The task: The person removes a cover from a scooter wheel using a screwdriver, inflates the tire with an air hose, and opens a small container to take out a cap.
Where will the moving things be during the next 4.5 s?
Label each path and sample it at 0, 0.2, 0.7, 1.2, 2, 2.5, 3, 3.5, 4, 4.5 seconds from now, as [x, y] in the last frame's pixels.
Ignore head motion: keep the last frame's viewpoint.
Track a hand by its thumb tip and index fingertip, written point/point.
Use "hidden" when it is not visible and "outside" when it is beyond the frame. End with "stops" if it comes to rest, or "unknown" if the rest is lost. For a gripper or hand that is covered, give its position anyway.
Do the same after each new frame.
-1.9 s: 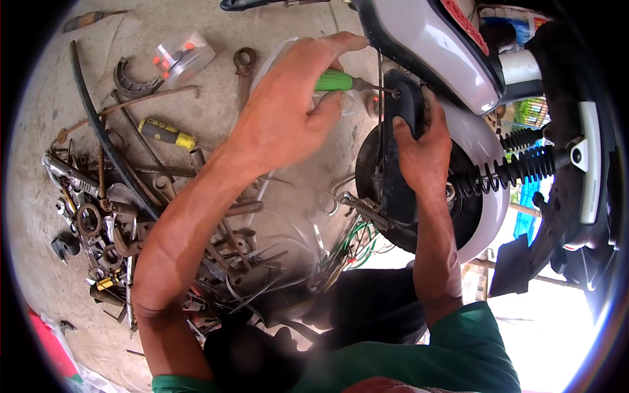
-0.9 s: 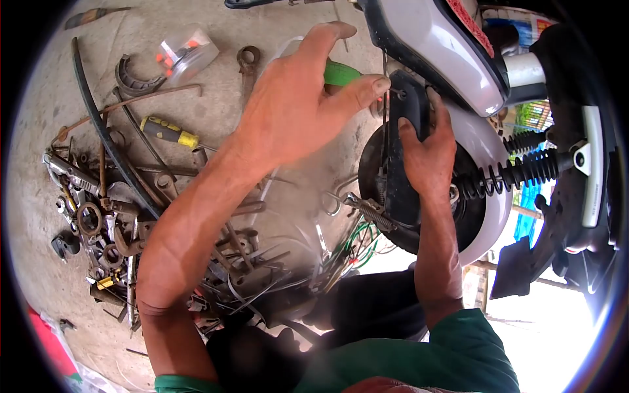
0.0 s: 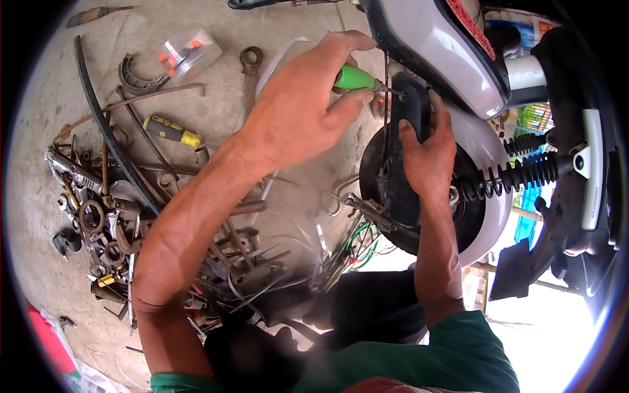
green-handled screwdriver: [362, 81] [340, 65] [337, 72] [354, 77] [255, 120] [267, 140] [261, 148] [261, 148] hidden hidden
left hand: [369, 91]/[369, 61] [356, 82]/[344, 65] [358, 75]/[349, 61] [363, 82]/[354, 70] [252, 129]/[250, 113] [279, 168]/[271, 146] [370, 219]/[365, 204] [374, 229]/[362, 217] [364, 223]/[351, 212] [357, 268]/[347, 254]
right hand: [405, 124]/[431, 95] [407, 124]/[432, 95] [407, 124]/[432, 95] [405, 123]/[433, 94] [406, 119]/[431, 95] [321, 275]/[326, 265] [378, 259]/[374, 251] [405, 247]/[403, 233] [395, 241]/[393, 231] [373, 255]/[374, 250]

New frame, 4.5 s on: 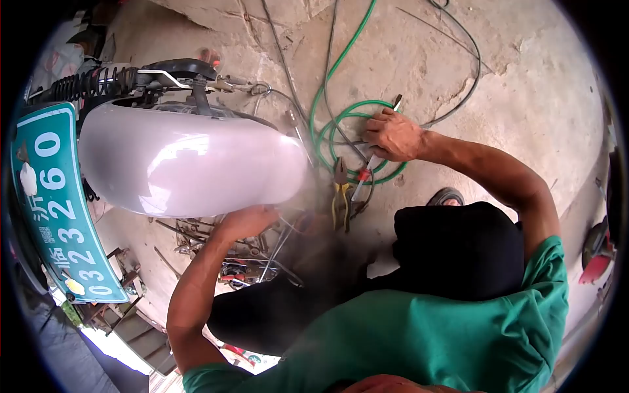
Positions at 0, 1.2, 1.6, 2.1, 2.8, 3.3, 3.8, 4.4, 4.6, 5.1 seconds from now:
T-handle wrench with red center: [364, 175] [378, 183] stops
green air hose: [349, 123] [349, 123] [349, 123] [349, 123] [377, 104] [366, 127] [326, 151] [340, 104] [309, 86] [350, 77]
black power cord: [444, 116] [452, 110] [424, 78] [452, 52] [466, 110] stops
left hand: [279, 213]/[271, 202] [291, 152]/[284, 139] [286, 161]/[279, 149] [269, 172]/[263, 164] [234, 204]/[222, 198] [317, 219]/[315, 212] [291, 235]/[285, 231] [296, 250]/[294, 249] [264, 245]/[267, 244] [297, 273]/[293, 263]
right hand: [378, 150]/[373, 141] [413, 134]/[410, 121] [437, 77]/[441, 72] [462, 42]/[462, 31] [356, 184]/[349, 177] [349, 199]/[342, 192] [346, 113]/[346, 111] [355, 54]/[353, 52] [336, 13]/[349, 20] [382, 12]/[382, 7]

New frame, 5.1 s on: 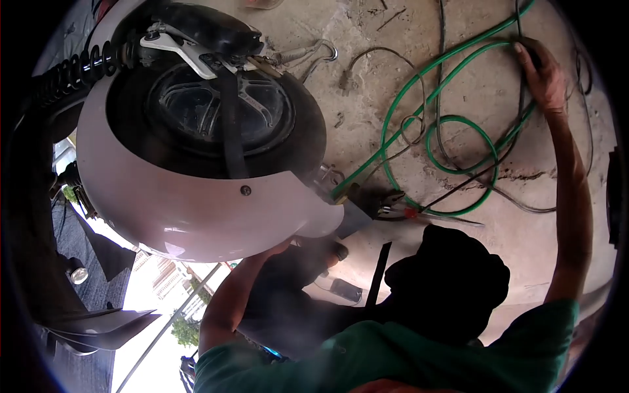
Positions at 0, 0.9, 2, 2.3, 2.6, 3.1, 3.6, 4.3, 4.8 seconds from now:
green air hose: [437, 93] [437, 75] [395, 97] [389, 108] [207, 188] [262, 149] [227, 215] [234, 219] [258, 210]
red tire inflator gun with gauge and black hose: hidden [297, 249] [267, 257] [261, 259] [256, 245] [262, 232] [240, 246] [224, 245] [175, 210]
left hand: [298, 234]/[298, 223] [311, 295]/[304, 294] [225, 239]/[241, 244] [185, 254]/[204, 258] [215, 214]/[225, 210] [281, 212]/[281, 202] [235, 235]/[231, 228] [220, 230]/[220, 225] [170, 223]/[171, 219]
right hand: [518, 48]/[520, 37] [524, 44]/[522, 38] [520, 37]/[523, 37] [515, 28]/[520, 29] [516, 37]/[521, 31] [372, 213]/[372, 202] [281, 245]/[268, 219] [279, 266]/[266, 251] [302, 283]/[296, 268]

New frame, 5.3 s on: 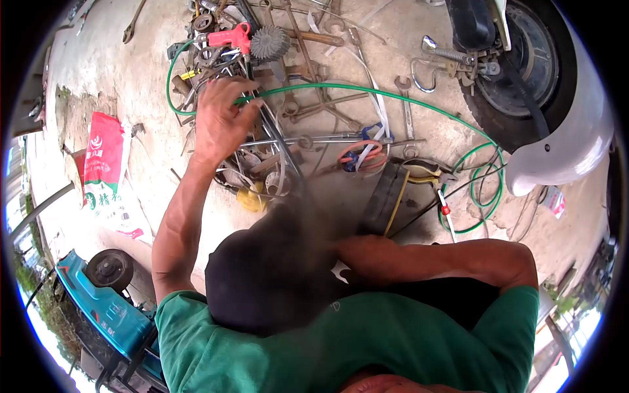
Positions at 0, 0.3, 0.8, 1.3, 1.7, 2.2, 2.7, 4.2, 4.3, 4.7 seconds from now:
red tire inflator gun with gauge and black hose: [234, 39] [234, 39] [214, 48] [210, 52] [221, 50] stops
gray and yellow charger box: [385, 199] [385, 199] [383, 183] [386, 175] [390, 190] [395, 207] hidden hidden hidden hidden
left hand: [251, 105]/[253, 91] [294, 179]/[297, 168] [274, 164]/[278, 147] [276, 171]/[280, 160] [294, 176]/[287, 168] [297, 142]/[296, 127] [387, 143]/[383, 129] [497, 107]/[494, 107] [499, 107]/[496, 110] [496, 100]/[494, 102]
right hand: [345, 279]/[329, 254] [348, 278]/[332, 251] [320, 223]/[321, 189] [333, 205]/[334, 186] [345, 192]/[352, 183] [388, 169]/[388, 170] [476, 116]/[479, 112] [515, 121]/[497, 105] stops

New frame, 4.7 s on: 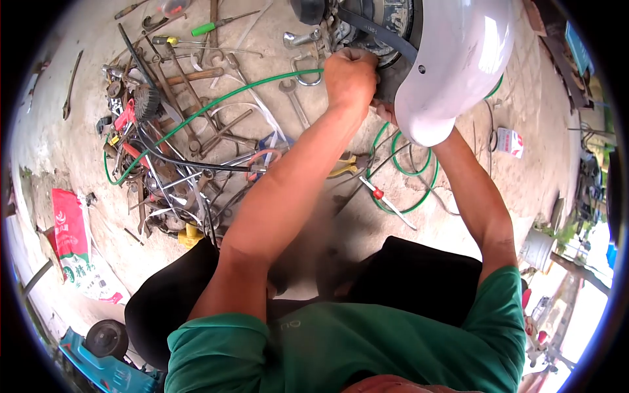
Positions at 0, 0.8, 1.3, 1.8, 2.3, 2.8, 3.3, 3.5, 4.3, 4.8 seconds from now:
yellow-handled pliers: [347, 165] [343, 157] [340, 158] [316, 83] [326, 73] [335, 82] [326, 87] [281, 124] [246, 190] [246, 190]
left hand: [371, 59]/[371, 62] [332, 175]/[326, 158] [329, 179]/[326, 175] [281, 115]/[290, 101] [300, 107]/[307, 92] [312, 114]/[321, 92] [304, 123]/[310, 106] [260, 152]/[268, 135] [237, 139]/[233, 131] [184, 44]/[187, 39]
right hand: [407, 72]/[384, 68] [398, 66]/[375, 65] [404, 66]/[379, 63] [407, 62]/[381, 60] [408, 64]/[382, 62] [408, 63]/[382, 61] [407, 64]/[381, 64] [404, 71]/[379, 71] [328, 143]/[328, 130] [338, 146]/[340, 135]

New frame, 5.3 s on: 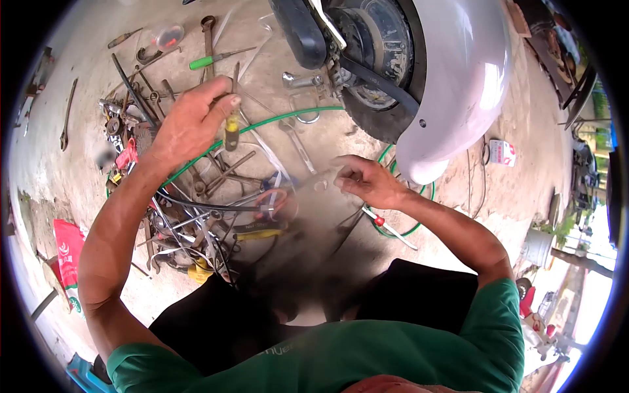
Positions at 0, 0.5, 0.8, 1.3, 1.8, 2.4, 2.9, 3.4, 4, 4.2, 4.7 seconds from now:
yellow and black screwdriver: [232, 130] [329, 174] [336, 177] [366, 155] [368, 159] [358, 159] [363, 161] [348, 197] [353, 163] [351, 154] [335, 135]
left hand: [233, 98]/[231, 97] [351, 119]/[358, 131] [367, 120]/[371, 133] [366, 110]/[371, 118] [362, 120]/[366, 100] [364, 114]/[368, 101] [362, 109]/[370, 101] [367, 117]/[368, 105] [363, 111]/[371, 104] [364, 109]/[372, 103] [360, 106]/[370, 99]
right hand: [340, 185]/[334, 162] [336, 162]/[331, 159] [349, 157]/[334, 166] [383, 130]/[354, 140] [380, 131]/[358, 145] [376, 133]/[351, 140] [375, 136]/[354, 150] [359, 168]/[347, 191] [372, 141]/[361, 151] [379, 132]/[359, 141] [371, 118]/[350, 127]

